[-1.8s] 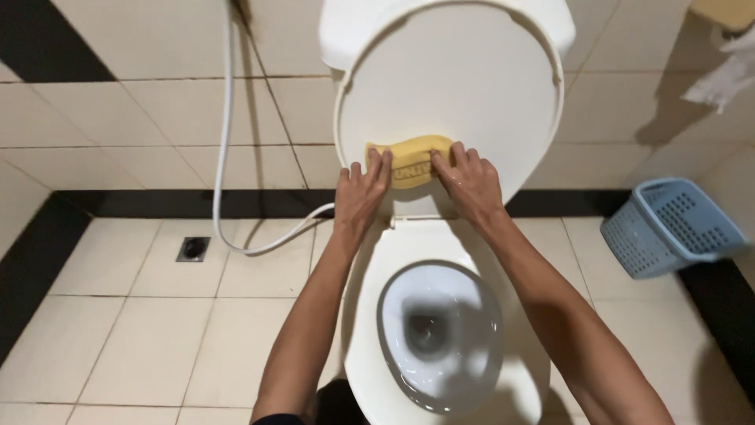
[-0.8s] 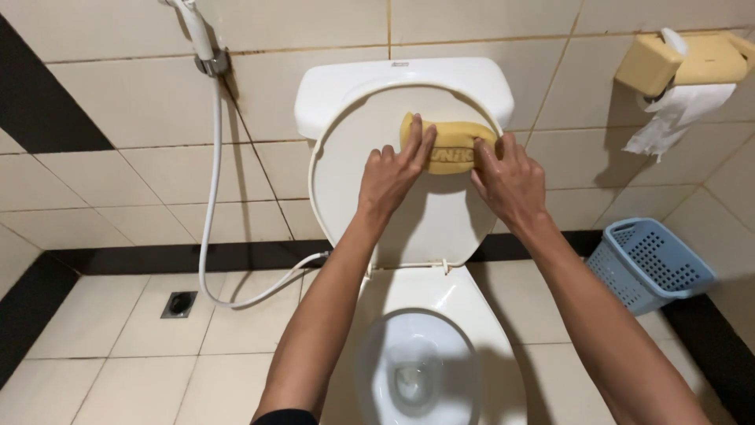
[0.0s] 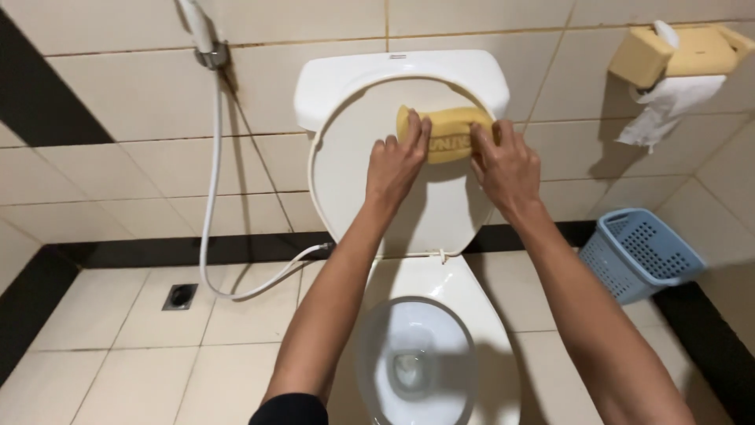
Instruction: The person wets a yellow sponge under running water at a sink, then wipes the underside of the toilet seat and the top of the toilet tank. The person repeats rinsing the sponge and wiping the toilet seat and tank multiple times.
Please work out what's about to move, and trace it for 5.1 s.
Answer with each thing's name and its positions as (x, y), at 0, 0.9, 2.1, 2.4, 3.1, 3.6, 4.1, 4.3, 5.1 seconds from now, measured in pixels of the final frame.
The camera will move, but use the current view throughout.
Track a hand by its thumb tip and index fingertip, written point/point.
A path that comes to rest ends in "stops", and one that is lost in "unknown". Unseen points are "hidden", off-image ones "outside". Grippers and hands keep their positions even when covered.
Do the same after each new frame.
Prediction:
yellow sponge: (446, 133) (408, 184) hidden hidden outside outside outside outside outside
left hand: (402, 150)/(421, 114) (369, 207)/(378, 169) outside unknown
right hand: (473, 161)/(475, 128) (437, 202)/(431, 169) unknown

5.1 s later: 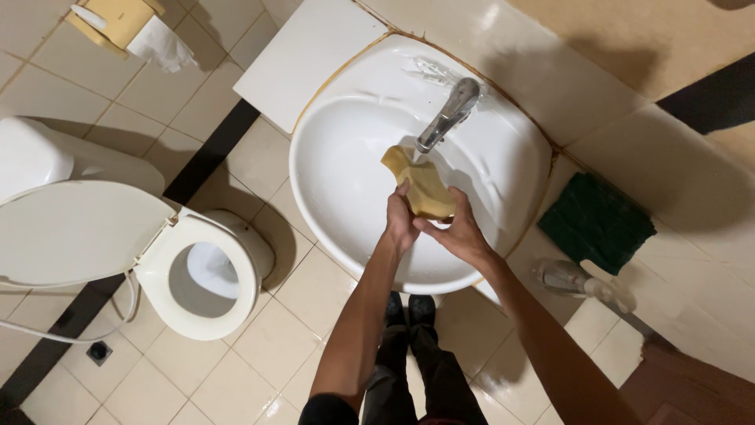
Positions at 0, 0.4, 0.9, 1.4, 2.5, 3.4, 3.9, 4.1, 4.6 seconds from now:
yellow sponge: (419, 184) (413, 165) (404, 165) (369, 162) (417, 156) (382, 156) (401, 168) (414, 170) (428, 171)
left hand: (405, 182)/(423, 177) (404, 168)/(404, 165) (405, 172)/(390, 166) (374, 173)/(359, 167) (423, 163)/(400, 153) (391, 163)/(368, 159) (408, 181)/(403, 170) (399, 176)/(366, 160) (426, 187)/(418, 165)
right hand: (416, 224)/(454, 187) (424, 187)/(460, 172) (426, 183)/(439, 163) (394, 178)/(405, 156) (441, 175)/(447, 164) (416, 167)/(417, 156) (414, 173)/(434, 152) (429, 173)/(447, 151) (424, 185)/(449, 152)

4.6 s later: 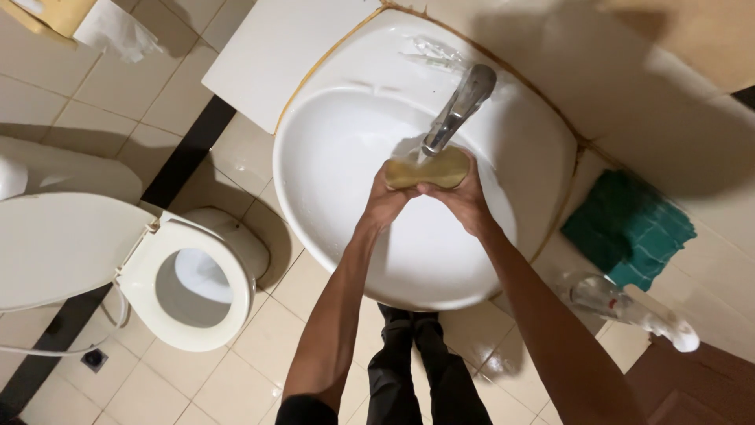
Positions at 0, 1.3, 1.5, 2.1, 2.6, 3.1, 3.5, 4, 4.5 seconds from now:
yellow sponge: (426, 170) (430, 174) (433, 171) (452, 161) (406, 164) (408, 162) (430, 167) (409, 176) (398, 188)
chrome faucet handle: (473, 91) (473, 91) (473, 91) (473, 91) (473, 91) (473, 91) (473, 91) (455, 102) (451, 114)
left hand: (424, 188)/(414, 162) (431, 202)/(429, 168) (434, 193)/(433, 180) (440, 180)/(434, 154) (417, 183)/(404, 156) (409, 169)/(395, 152) (424, 174)/(414, 155) (405, 184)/(393, 167) (395, 208)/(386, 181)
right hand: (421, 188)/(449, 149) (410, 188)/(418, 160) (415, 180)/(423, 153) (427, 166)/(442, 161) (403, 170)/(415, 147) (446, 151)/(446, 135) (457, 156)/(487, 122) (443, 179)/(454, 123) (389, 211)/(414, 160)

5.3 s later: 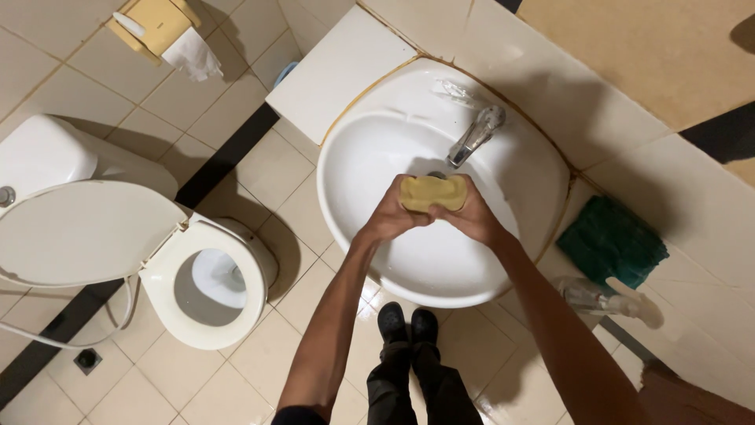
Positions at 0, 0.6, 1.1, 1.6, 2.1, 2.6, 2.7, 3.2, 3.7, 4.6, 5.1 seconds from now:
yellow sponge: (433, 194) (436, 204) (433, 205) (430, 201) (431, 204) (427, 201) (422, 204) (426, 204) (404, 203) (116, 413) outside
left hand: (433, 217)/(421, 183) (433, 219)/(430, 209) (421, 215)/(424, 213) (422, 209)/(418, 205) (420, 211)/(425, 207) (420, 214)/(414, 208) (425, 225)/(410, 201) (420, 206)/(416, 215) (402, 222)/(378, 199) outside/(120, 396) outside
right hand: (434, 210)/(443, 181) (415, 222)/(425, 210) (411, 216)/(425, 214) (409, 214)/(426, 204) (409, 206)/(407, 197) (411, 208)/(423, 214) (413, 209)/(419, 208) (409, 201)/(426, 214) (412, 211)/(431, 175) (182, 412)/(111, 395) outside

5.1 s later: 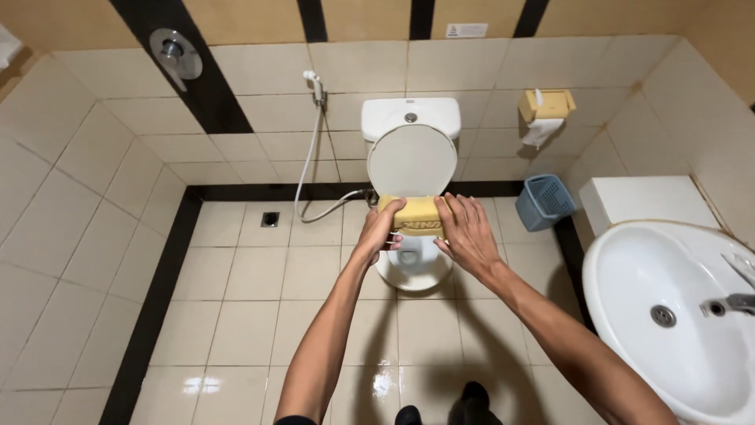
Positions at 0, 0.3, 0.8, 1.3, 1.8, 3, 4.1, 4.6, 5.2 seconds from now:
yellow sponge: (414, 215) (414, 180) (431, 126) (396, 99) (380, 108) stops
white toilet lid: (412, 162) (412, 162) (412, 162) (412, 162) (412, 162) (421, 158) (417, 186) (419, 195) (417, 241)
left hand: (402, 199)/(402, 212) (398, 170)/(398, 188) (423, 155)/(399, 111) (395, 121)/(373, 92) (380, 135)/(358, 113) (396, 160)/(405, 141) (394, 220)/(405, 206) (401, 240)/(406, 225) (400, 243)/(402, 226)
right hand: (436, 241)/(438, 198) (443, 199)/(440, 156) (456, 146)/(454, 110) (415, 116)/(418, 92) (398, 122)/(401, 103) (445, 149)/(440, 136) (454, 213)/(444, 201) (448, 228)/(441, 218) (443, 247)/(441, 235)

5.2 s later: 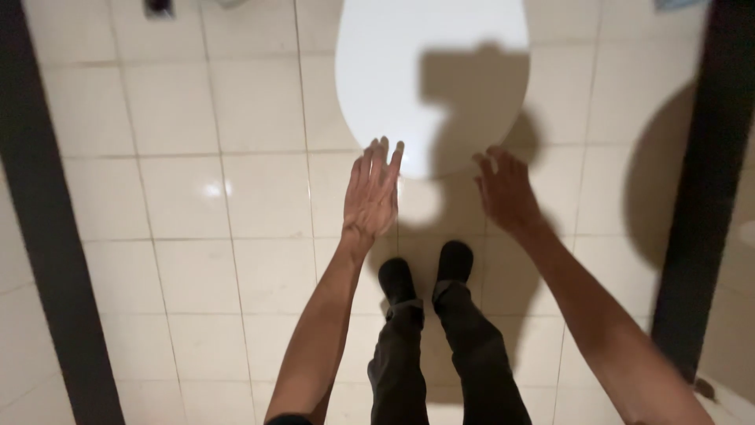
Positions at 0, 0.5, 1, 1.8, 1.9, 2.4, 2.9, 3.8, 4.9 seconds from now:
left hand: (390, 180)/(396, 143) (334, 333)/(334, 277) outside (206, 337)/(182, 275) (216, 284)/(191, 210) outside outside outside outside
right hand: (477, 180)/(477, 156) (554, 343)/(578, 288) outside outside (754, 205)/outside outside outside outside outside

